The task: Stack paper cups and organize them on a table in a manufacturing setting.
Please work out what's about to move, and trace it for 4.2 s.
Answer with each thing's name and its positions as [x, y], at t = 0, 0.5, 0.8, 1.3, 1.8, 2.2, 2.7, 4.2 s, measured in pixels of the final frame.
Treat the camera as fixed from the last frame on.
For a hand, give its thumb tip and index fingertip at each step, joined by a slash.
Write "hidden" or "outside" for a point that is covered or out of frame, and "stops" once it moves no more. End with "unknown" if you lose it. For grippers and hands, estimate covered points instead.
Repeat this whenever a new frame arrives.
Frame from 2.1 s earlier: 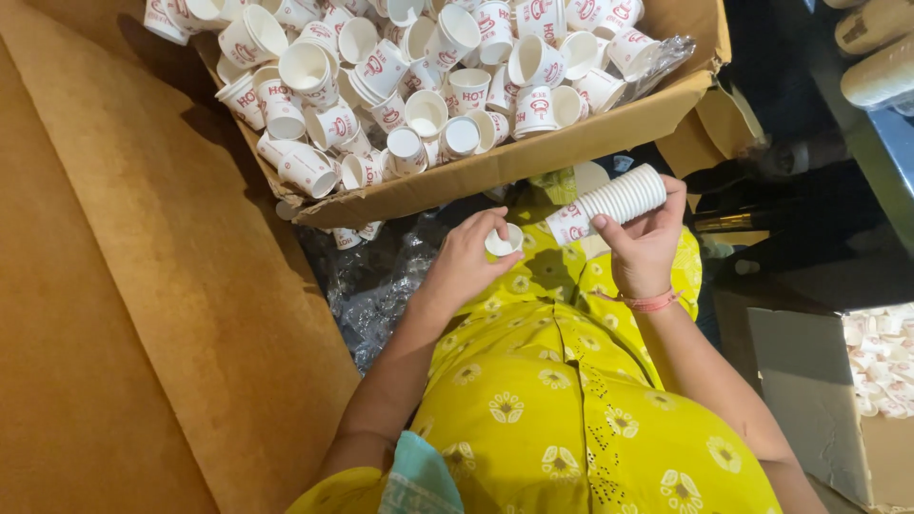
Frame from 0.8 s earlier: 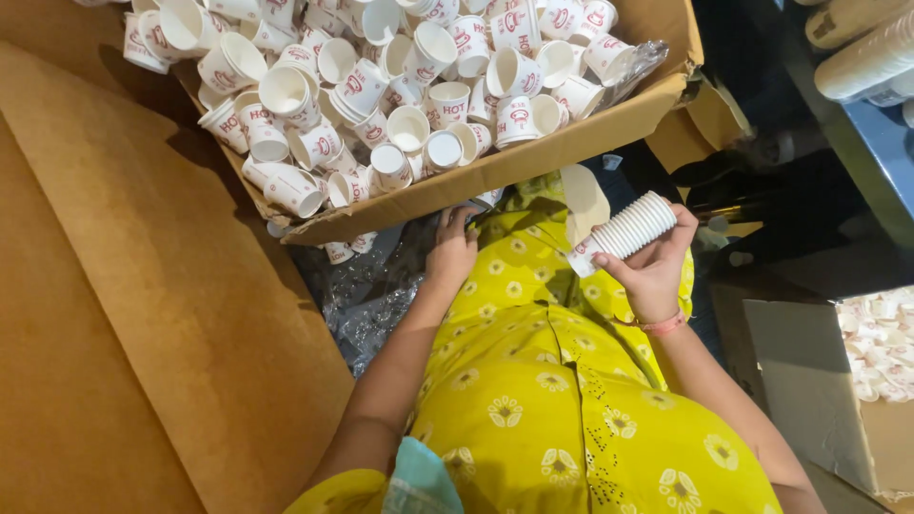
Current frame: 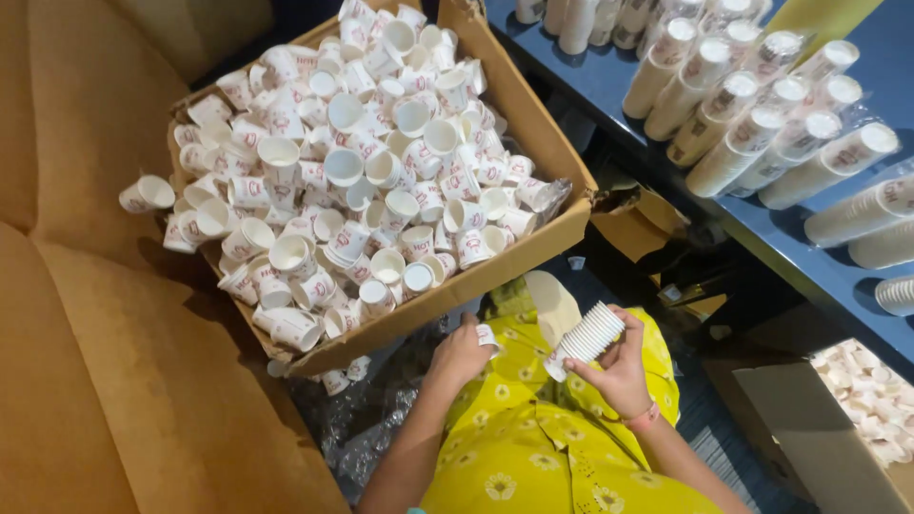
tall stack of paper cups: [586, 340] [549, 341] [547, 331] [559, 343] [556, 350] [489, 370] [472, 429] [492, 351]
white paper cup: [334, 381] [334, 381] [334, 381] [334, 381] [316, 394] [297, 408] [423, 409] hidden
white paper cup: [357, 368] [357, 368] [357, 368] [357, 368] [357, 368] [357, 368] [357, 368] [430, 390]
left hand: [487, 342]/[468, 318] [504, 356]/[482, 325] [483, 362]/[492, 334] [442, 433]/[457, 438] [319, 397]/[291, 398] [287, 418]/[291, 405] [371, 389]/[399, 389] [439, 417]/[432, 385]
right hand: [571, 366]/[610, 316] [523, 375]/[600, 330] [515, 367]/[582, 319] [545, 374]/[590, 314] [534, 370]/[591, 326] [484, 405]/[520, 341] [438, 440]/[464, 397] [477, 389]/[525, 327]

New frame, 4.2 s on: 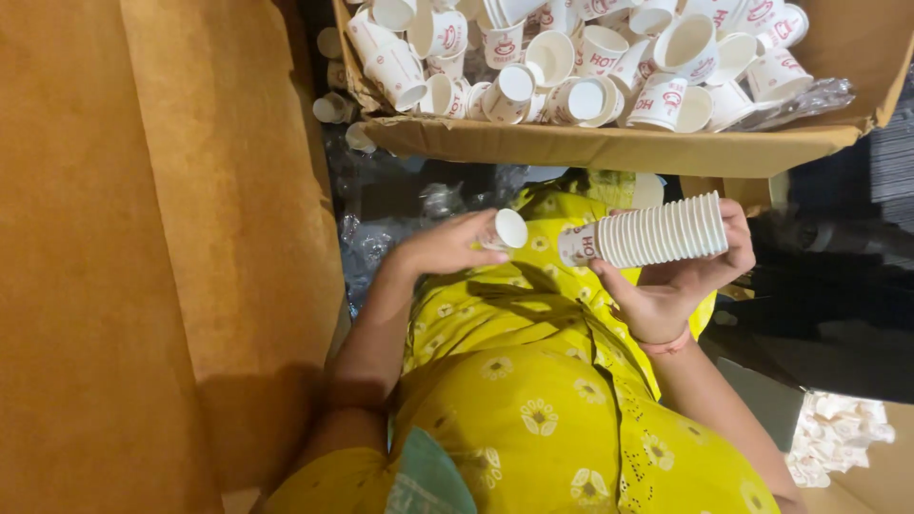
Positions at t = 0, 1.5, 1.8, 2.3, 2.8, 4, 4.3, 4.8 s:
tall stack of paper cups: [643, 233] [641, 236] [694, 229] [607, 259] [585, 256] [622, 288] [623, 288] [623, 280]
white paper cup: [361, 137] [419, 218] [561, 261] hidden hidden hidden hidden hidden
white paper cup: [333, 109] [333, 109] [333, 109] hidden hidden hidden hidden [401, 203]
left hand: [504, 261]/[504, 225] [439, 230]/[425, 206] [574, 293]/[575, 183] [616, 270]/[616, 180] [594, 240]/[589, 188] [345, 122]/[317, 99] [354, 125]/[323, 101] [409, 212]/[398, 186]
right hand: [595, 262]/[711, 227] [612, 265]/[705, 210] [622, 259]/[755, 228] [622, 282]/[651, 205] [593, 285]/[656, 200] [619, 290]/[637, 218] [619, 290]/[640, 218] [617, 281]/[646, 211]

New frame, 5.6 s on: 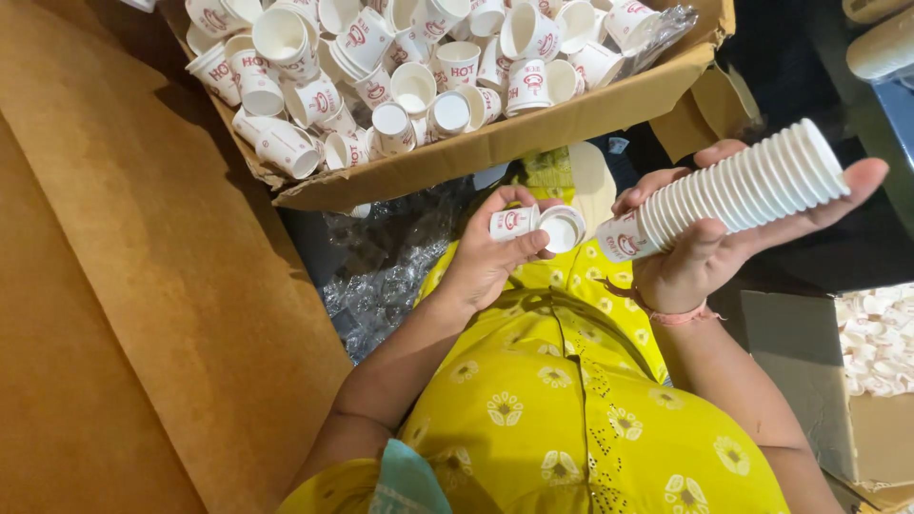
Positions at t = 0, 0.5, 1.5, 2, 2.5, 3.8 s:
tall stack of paper cups: [721, 193] [590, 276] [697, 228] [588, 277] [581, 269] outside
white paper cup: [514, 224] [490, 227] [503, 221] [507, 187] hidden hidden
white paper cup: [560, 228] [535, 195] hidden hidden hidden hidden
left hand: [543, 237]/[531, 202] [539, 240]/[502, 203] [503, 230]/[505, 186] [514, 204]/[486, 167] [547, 250]/[561, 223] [517, 245]/[524, 230]
right hand: [701, 226]/[850, 193] [579, 297]/[584, 211] [743, 215]/[766, 156] [576, 274]/[588, 198] [562, 278]/[567, 192] outside

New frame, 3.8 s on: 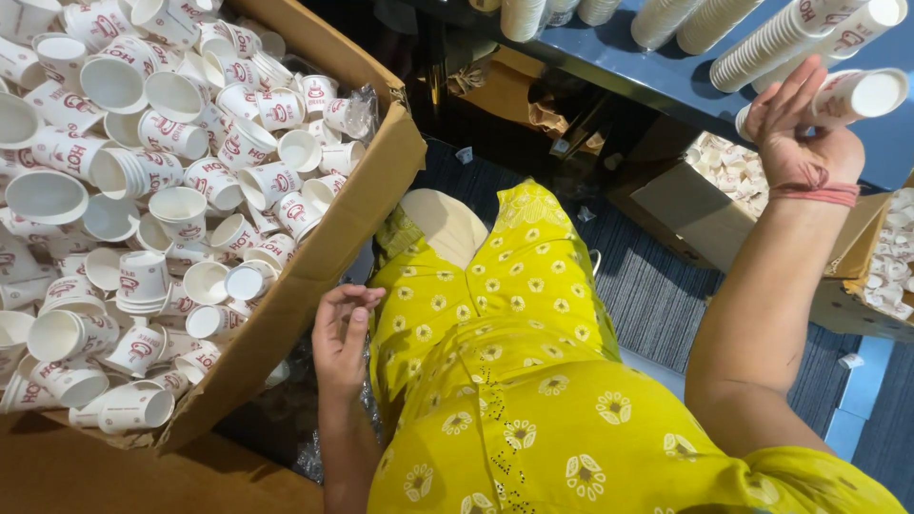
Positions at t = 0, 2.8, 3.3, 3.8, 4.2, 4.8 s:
few nested paper cups: hidden hidden [159, 384] [189, 240] stops
white paper cup: hidden [87, 344] [87, 344] [87, 344] [87, 344] [47, 430]
left hand: [362, 308]/[360, 290] [245, 326]/[184, 324] [88, 423]/[89, 428] [47, 471]/outside [125, 368]/[69, 377] [144, 379]/[131, 378]

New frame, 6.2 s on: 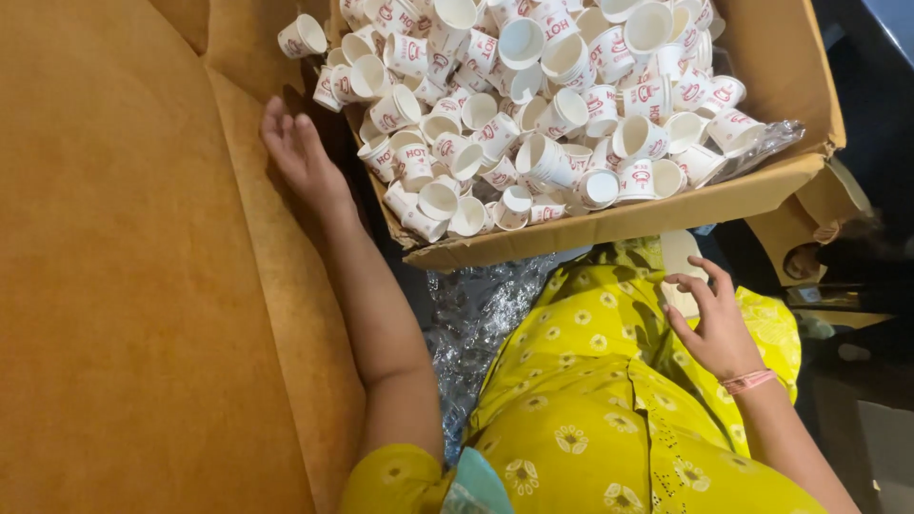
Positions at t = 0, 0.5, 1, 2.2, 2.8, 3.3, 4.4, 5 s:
cardboard box of paper cups: [571, 111] [571, 111] [571, 111] [535, 133] [536, 118] [517, 89] [578, 123] [578, 123]
white paper cup: [301, 37] [309, 56] [364, 50] hidden hidden hidden hidden hidden
short stack of paper cups: hidden hidden hidden hidden hidden hidden [579, 18] outside
left hand: [298, 122]/[275, 106] [271, 48]/[288, 27] [346, 41]/[346, 35] [330, 113]/[338, 124] [311, 125]/[319, 103] [326, 133]/[333, 103] [601, 67]/outside [539, 24]/outside
right hand: [668, 309]/[671, 279] [696, 352]/[696, 325] [690, 345]/[686, 315] [628, 265]/[648, 241] [640, 204]/[648, 181] [553, 99]/[550, 77] [610, 52]/[603, 34] outside

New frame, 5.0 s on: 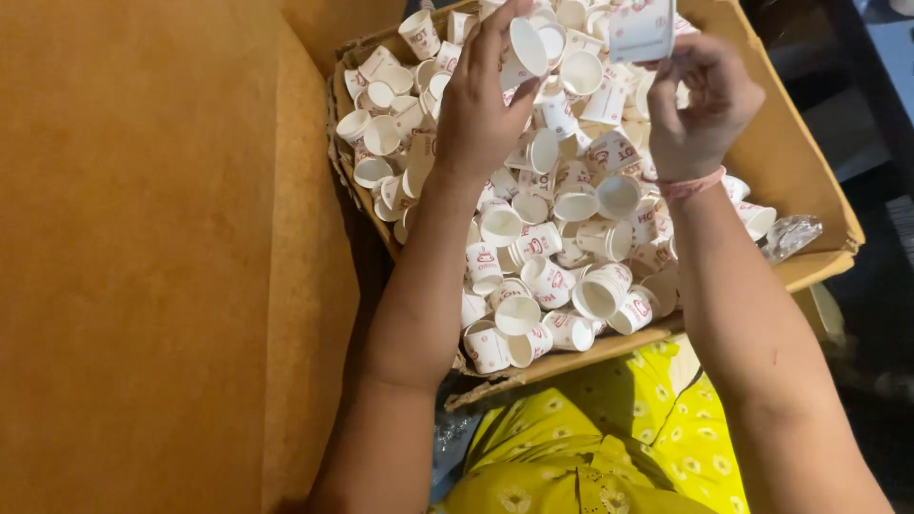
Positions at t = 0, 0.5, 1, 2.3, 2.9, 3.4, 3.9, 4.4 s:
short stack of paper cups: [520, 53] [539, 83] hidden [526, 104] [528, 119] [523, 116] [528, 115] [496, 86]
white paper cup: [641, 29] [556, 73] hidden hidden hidden hidden hidden hidden
white paper cup: hidden hidden [486, 207] [566, 80] [555, 108] hidden hidden hidden
white paper cup: hidden hidden hidden hidden hidden [568, 93] [545, 105] hidden
left hand: [539, 82]/[521, 8] [565, 105]/[546, 36] unknown
right hand: [654, 73]/[661, 50] [581, 96]/[575, 88] [509, 214]/[485, 206] [581, 101]/[585, 103] [572, 127]/[574, 118] [598, 111]/[588, 102] [572, 128]/[552, 114] [544, 153]/[536, 141]

